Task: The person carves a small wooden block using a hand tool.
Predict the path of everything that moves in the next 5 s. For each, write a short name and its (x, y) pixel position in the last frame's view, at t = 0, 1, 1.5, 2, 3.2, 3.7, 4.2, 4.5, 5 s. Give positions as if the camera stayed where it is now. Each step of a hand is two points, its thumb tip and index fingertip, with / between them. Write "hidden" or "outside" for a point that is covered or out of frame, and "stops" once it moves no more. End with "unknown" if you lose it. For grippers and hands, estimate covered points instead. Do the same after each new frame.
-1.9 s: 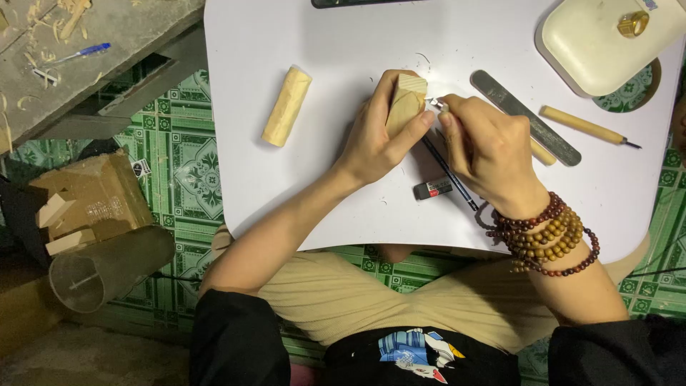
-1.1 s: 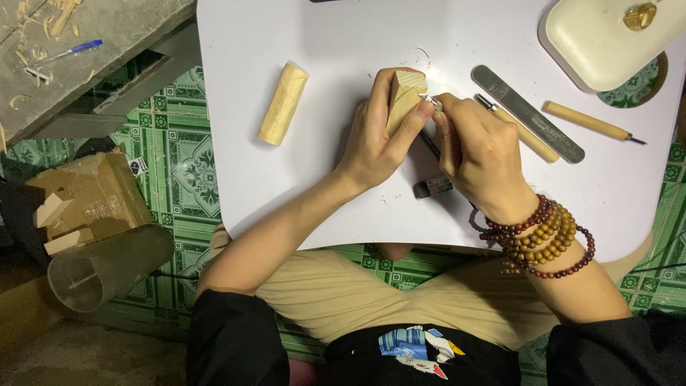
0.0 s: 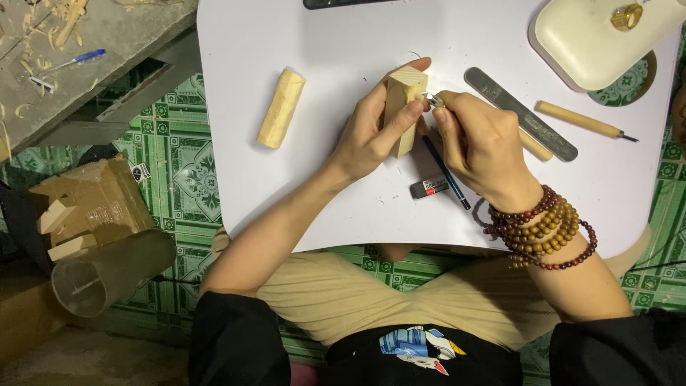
dark-handled carving knife: (437, 103) (429, 112) (427, 111) (423, 106) (427, 104) stops
left hand: (419, 104)/(427, 62) (426, 113)/(425, 59) (424, 109)/(419, 57) (425, 106)/(423, 72) (428, 96)/(414, 119) (421, 107)/(416, 62) (422, 109)/(420, 72) (422, 106)/(419, 75) (419, 107)/(408, 65)
right hand: (442, 110)/(440, 106) (432, 119)/(434, 116) (431, 118)/(432, 119) (440, 115)/(431, 113) (425, 108)/(425, 100) (431, 112)/(427, 111) (440, 112)/(433, 113) (439, 108)/(432, 108) (436, 113)/(433, 110)

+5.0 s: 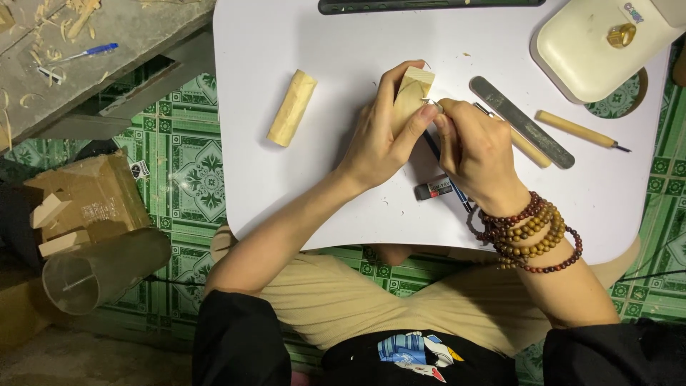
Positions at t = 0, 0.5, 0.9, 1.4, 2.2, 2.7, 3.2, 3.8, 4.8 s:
squared wooden block with pencil marks: (411, 101) (409, 104) (407, 109) (401, 118) (399, 115) (402, 111) (404, 118) (405, 118) (411, 109)
dark-handled carving knife: (438, 107) (436, 107) (437, 105) (472, 83) (453, 96) (435, 106) (435, 106) (429, 109) (453, 89)
left hand: (428, 108)/(418, 69) (430, 112)/(416, 89) (432, 106)/(422, 107) (395, 74)/(437, 94) (391, 73)/(432, 87) (398, 88)/(424, 76) (401, 87)/(432, 79) (407, 94)/(430, 85) (408, 97)/(418, 66)
right hand: (442, 115)/(438, 113) (442, 118)/(436, 118) (438, 115)/(432, 107) (476, 89)/(459, 93) (457, 103)/(447, 100) (436, 111)/(434, 109) (435, 112)/(433, 110) (430, 116)/(432, 113) (452, 96)/(449, 100)

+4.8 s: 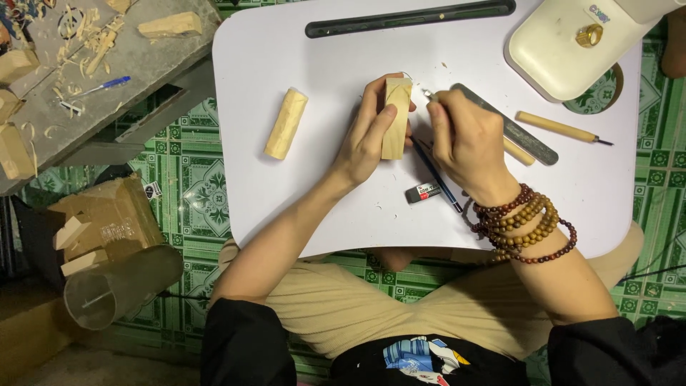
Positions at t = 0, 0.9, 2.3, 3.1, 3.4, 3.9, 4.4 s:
squared wooden block with pencil marks: (396, 118) (392, 119) (388, 121) (389, 120) (388, 120) (387, 124) (384, 127)
dark-handled carving knife: (433, 98) (420, 107) (413, 116) (419, 104) (415, 110) (411, 111) (428, 95)
left hand: (390, 107)/(400, 78) (392, 108)/(400, 82) (408, 114)/(404, 93) (405, 111)/(398, 83) (404, 113)/(397, 85) (407, 111)/(403, 97) (366, 86)/(408, 95)
right hand: (432, 104)/(432, 108) (422, 112)/(423, 116) (411, 122)/(409, 122) (420, 109)/(422, 114) (412, 117)/(416, 118) (413, 121)/(411, 125) (427, 102)/(429, 104)

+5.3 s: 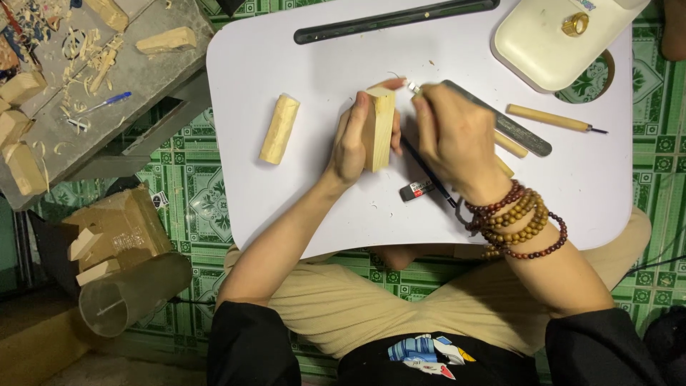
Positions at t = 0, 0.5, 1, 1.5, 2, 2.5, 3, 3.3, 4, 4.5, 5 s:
dark-handled carving knife: (417, 91) (423, 99) (425, 96) (405, 116) (396, 124) (399, 119) (403, 115) (407, 114) stops
wooden-handled chisel: (502, 165) (420, 149) (423, 147) hidden hidden hidden hidden hidden hidden hidden hidden
left hand: (362, 92)/(405, 84) (354, 93)/(388, 68) (355, 95)/(390, 71) (347, 94)/(385, 70) (351, 94)/(389, 72) (355, 97)/(391, 75) (356, 95)/(396, 77) (356, 95)/(396, 79) (357, 94)/(397, 79) (356, 97)/(386, 82) (364, 111)/(380, 83)
right hand: (416, 100)/(416, 99) (430, 101)/(439, 99) (432, 105)/(433, 96) (407, 120)/(401, 108) (403, 128)/(393, 115) (406, 122)/(395, 109) (405, 117)/(397, 104) (408, 116)/(402, 104) (409, 119)/(401, 106) stops

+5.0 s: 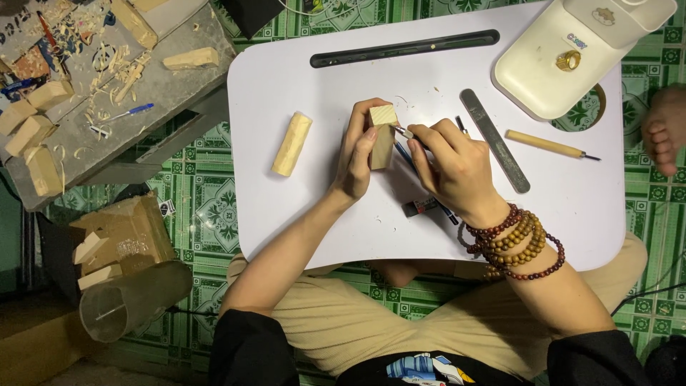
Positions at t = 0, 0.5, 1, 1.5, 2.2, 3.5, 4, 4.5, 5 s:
dark-handled carving knife: (414, 137) (415, 139) (415, 137) (414, 132) (419, 137) (431, 126) (430, 131) (429, 133) (427, 137)
left hand: (372, 128)/(388, 105) (371, 129)/(387, 103) (373, 125)/(391, 109) (394, 125)/(391, 108) (398, 128)/(396, 114) (412, 140)/(410, 116) (409, 143)/(410, 120) stops
right hand: (415, 139)/(408, 129) (415, 140)/(409, 132) (414, 140)/(409, 134) (413, 135)/(409, 130) (416, 139)/(412, 134) (428, 128)/(420, 118) (426, 130)/(417, 120) (423, 133)/(415, 121) (420, 138)/(414, 126)

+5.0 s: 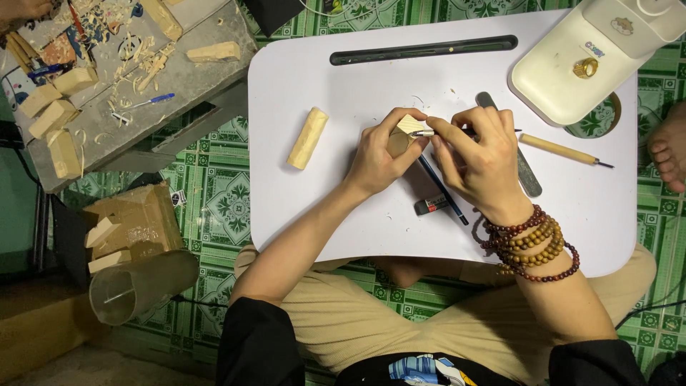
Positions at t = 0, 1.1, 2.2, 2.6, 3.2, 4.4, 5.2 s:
dark-handled carving knife: (442, 133) (430, 141) (427, 140) (431, 134) (428, 137) (426, 133) (428, 131)
left hand: (421, 143)/(422, 121) (413, 139)/(409, 103) (418, 135)/(410, 115) stops
right hand: (435, 134)/(429, 122) (427, 142)/(422, 137) (428, 148)/(422, 142) (432, 141)/(430, 135) (429, 141)/(428, 139) (428, 139)/(427, 133) (430, 134)/(430, 129)

